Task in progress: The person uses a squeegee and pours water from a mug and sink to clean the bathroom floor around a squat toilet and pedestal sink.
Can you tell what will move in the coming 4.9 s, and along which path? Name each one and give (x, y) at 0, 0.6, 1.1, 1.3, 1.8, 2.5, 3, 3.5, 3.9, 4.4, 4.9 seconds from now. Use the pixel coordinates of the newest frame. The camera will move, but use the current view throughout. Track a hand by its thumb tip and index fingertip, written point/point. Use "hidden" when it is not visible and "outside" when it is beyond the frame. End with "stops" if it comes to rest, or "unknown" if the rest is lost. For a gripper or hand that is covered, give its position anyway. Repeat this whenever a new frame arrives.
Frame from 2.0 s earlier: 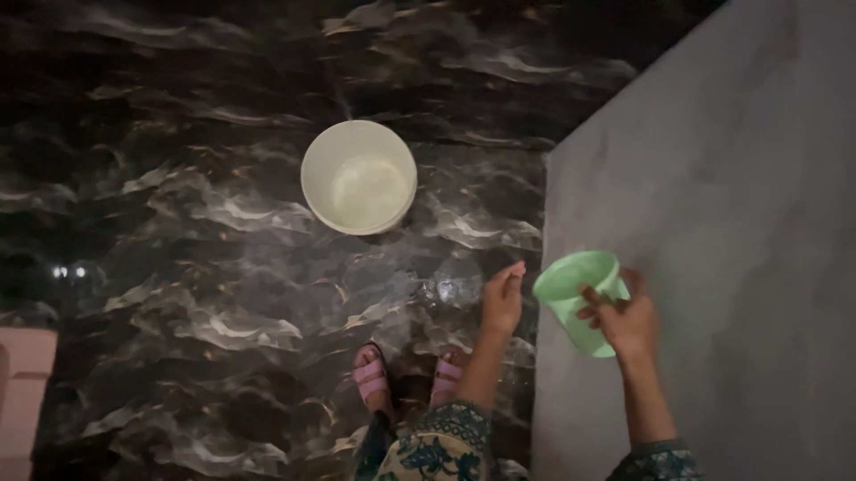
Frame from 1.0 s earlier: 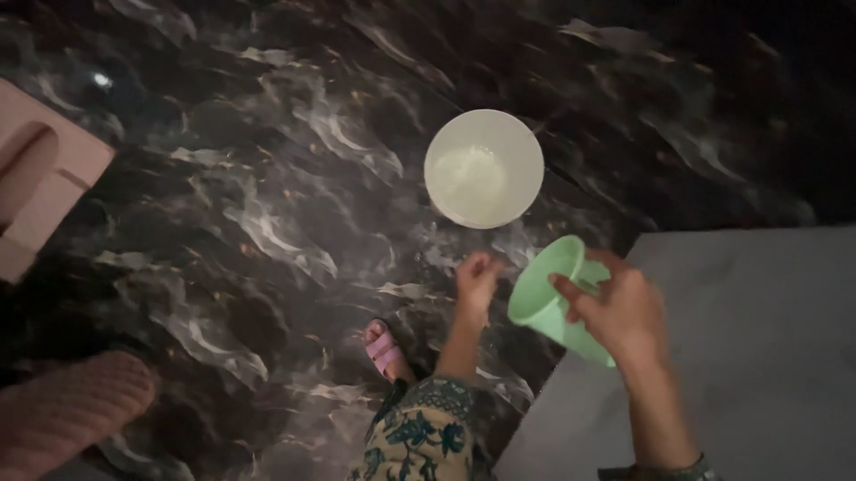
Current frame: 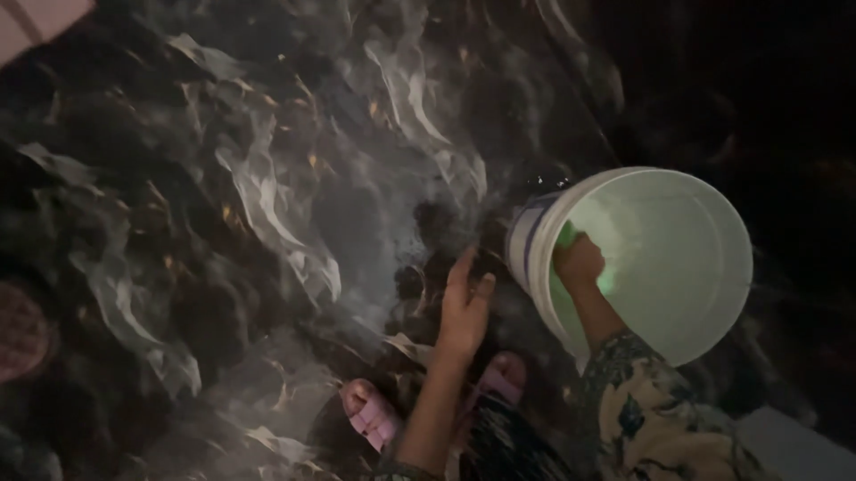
green plastic mug: (575, 249) (684, 307) (766, 392) (752, 431) (700, 387) (606, 346) (638, 306) (735, 319) (690, 289) (642, 258) (495, 419)
white plastic bucket: (635, 267) (617, 276) (562, 282) (493, 312) (443, 357) (443, 357) (501, 316) (614, 277) (669, 291) stops
left hand: (490, 278)/(471, 250) (565, 321)/(527, 292) (472, 306)/(464, 295) (406, 322)/(392, 310) (515, 261)/(509, 242) (395, 325)/(322, 322) (429, 302)/(399, 276) (545, 300)/(510, 292) (543, 268)/(546, 288) (463, 275)/(455, 265) (374, 363)/(384, 345)
right hand: (554, 243)/(577, 238) (751, 359)/(738, 336) (827, 463)/(806, 446) (808, 476)/(803, 459) (705, 374)/(719, 397) (644, 336)/(656, 318) (682, 307)/(697, 291) (756, 355)/(814, 346) (633, 297)/(680, 266) (649, 284)/(637, 282) (480, 413)/(522, 363)

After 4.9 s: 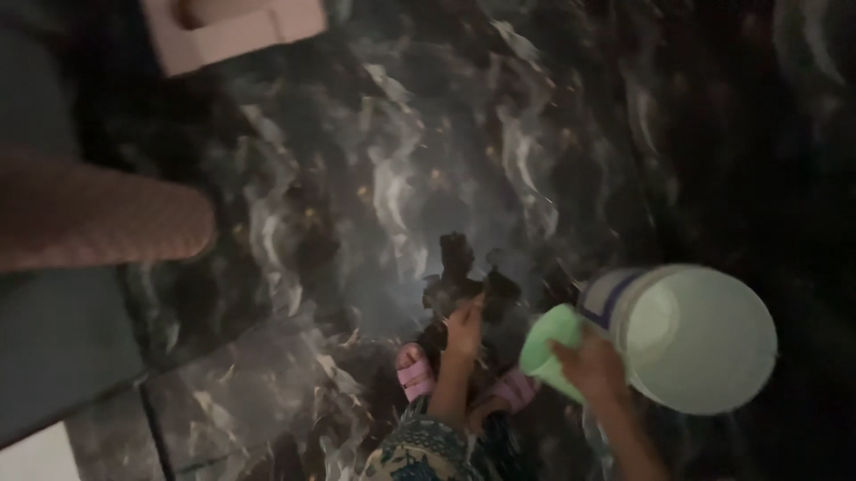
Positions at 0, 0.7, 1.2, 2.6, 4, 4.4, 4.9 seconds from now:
green plastic mug: (556, 350) (635, 351) (702, 333) (449, 408) (681, 299) (584, 343) (464, 317)
left hand: (478, 302)/(481, 296) (495, 323)/(500, 318) (533, 344)/(535, 333) (393, 440)/(392, 424) (500, 314)/(501, 303) (454, 376)/(454, 356) (397, 405)/(397, 381)
right hand: (550, 342)/(582, 323) (644, 337)/(666, 308) (658, 330)/(685, 316) (408, 413)/(433, 403) (689, 324)/(712, 325) (571, 331)/(598, 324) (429, 284)/(459, 288)

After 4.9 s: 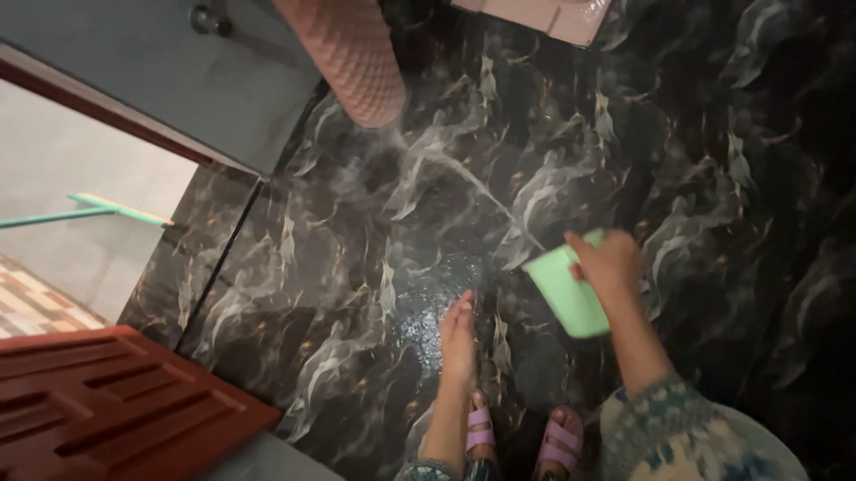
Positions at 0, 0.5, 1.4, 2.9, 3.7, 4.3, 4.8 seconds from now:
green plastic mug: (572, 283) (708, 411) (674, 431) outside (725, 466) outside outside
left hand: (465, 305)/(470, 294) (612, 335)/(615, 325) (621, 339)/(623, 338) (672, 292)/(672, 288) (722, 353)/(719, 350) outside/(832, 202) outside
right hand: (569, 237)/(587, 259) (736, 401)/(738, 411) (678, 439)/(698, 451) outside outside outside outside

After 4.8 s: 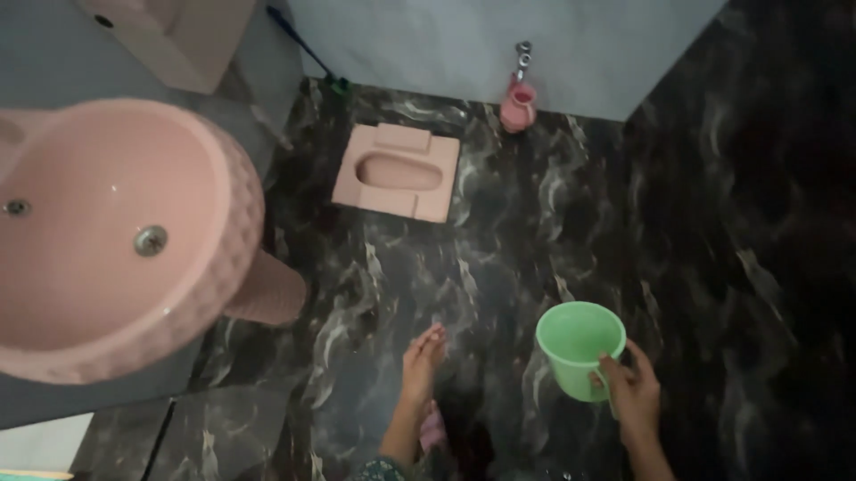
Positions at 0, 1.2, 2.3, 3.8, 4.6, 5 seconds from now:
green plastic mug: (580, 349) (452, 67) (414, 67) (517, 303) outside outside
left hand: (433, 336)/(438, 327) (438, 121)/(443, 120) (390, 125)/(391, 120) (496, 308)/(491, 305) outside outside
right hand: (603, 358)/(620, 341) (447, 51)/(455, 46) (389, 77)/(394, 65) (545, 319)/(555, 311) outside outside

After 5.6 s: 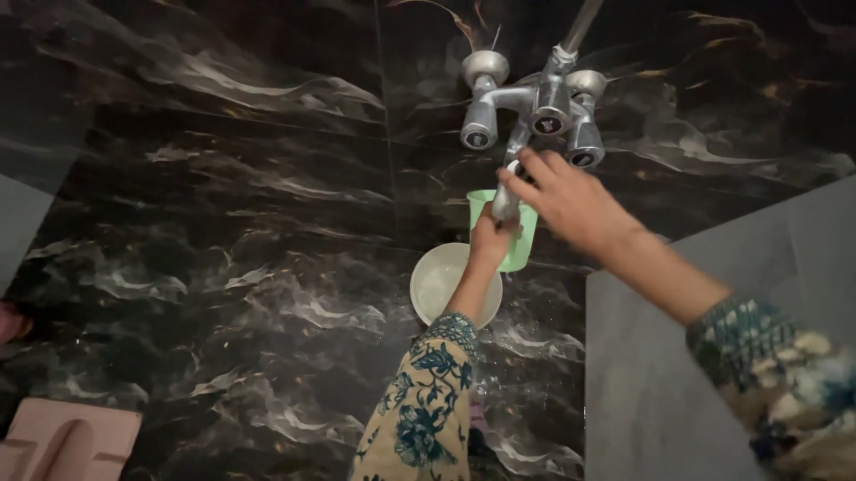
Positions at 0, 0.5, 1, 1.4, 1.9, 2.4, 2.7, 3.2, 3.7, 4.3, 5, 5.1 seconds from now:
green plastic mug: (506, 230) (468, 248) (449, 268) (444, 275) (442, 278) (409, 296) (403, 353) (401, 363) (413, 381) (414, 388) (355, 460) (351, 460)
white plastic bucket: (455, 286) (455, 286) (455, 286) (455, 286) (455, 286) (455, 286) (455, 286) (470, 282) (474, 301) (549, 376) (502, 387) (501, 385)
round chrome tap knob: (519, 171) (527, 160) (517, 166) (516, 161) (505, 154) (504, 144) (555, 145) hidden hidden hidden hidden hidden
left hand: (516, 217)/(507, 204) (502, 247)/(479, 241) (469, 263)/(444, 259) (459, 255)/(438, 249) (453, 263)/(432, 257) (425, 299)/(403, 295) (422, 360)/(403, 350) (425, 385)/(410, 382) (433, 398)/(420, 398) (437, 404)/(422, 406) (385, 456)/(369, 463) (383, 455)/(368, 461)
right hand: (542, 202)/(505, 170) (527, 183)/(511, 158) (504, 185)/(521, 147) (533, 194)/(510, 153) (504, 176)/(484, 150) (484, 149)/(512, 123) (522, 270)/(535, 250) (500, 326)/(489, 333) (498, 343)/(495, 341) (532, 364)/(553, 379) (471, 398)/(495, 404) (467, 394)/(493, 400)

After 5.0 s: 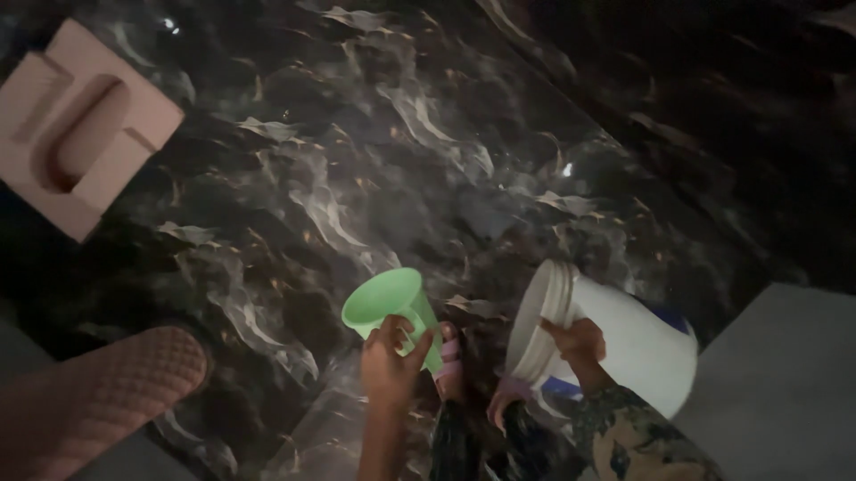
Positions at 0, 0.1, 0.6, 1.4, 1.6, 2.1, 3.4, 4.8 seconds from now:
green plastic mug: (392, 314) (381, 312) (341, 349) (467, 256) (523, 275) outside outside outside
white plastic bucket: (602, 341) (607, 341) (529, 293) (561, 252) (543, 244) (389, 322) outside outside
left hand: (431, 334)/(407, 327) (430, 330)/(406, 325) (417, 348)/(398, 335) (514, 299)/(491, 292) (541, 320)/(517, 309) (424, 435)/(410, 421) outside outside
right hand: (538, 321)/(561, 345) (539, 315)/(565, 341) (478, 253)/(509, 279) (595, 278)/(602, 289) (584, 278)/(589, 276) (484, 318)/(484, 285) outside outside

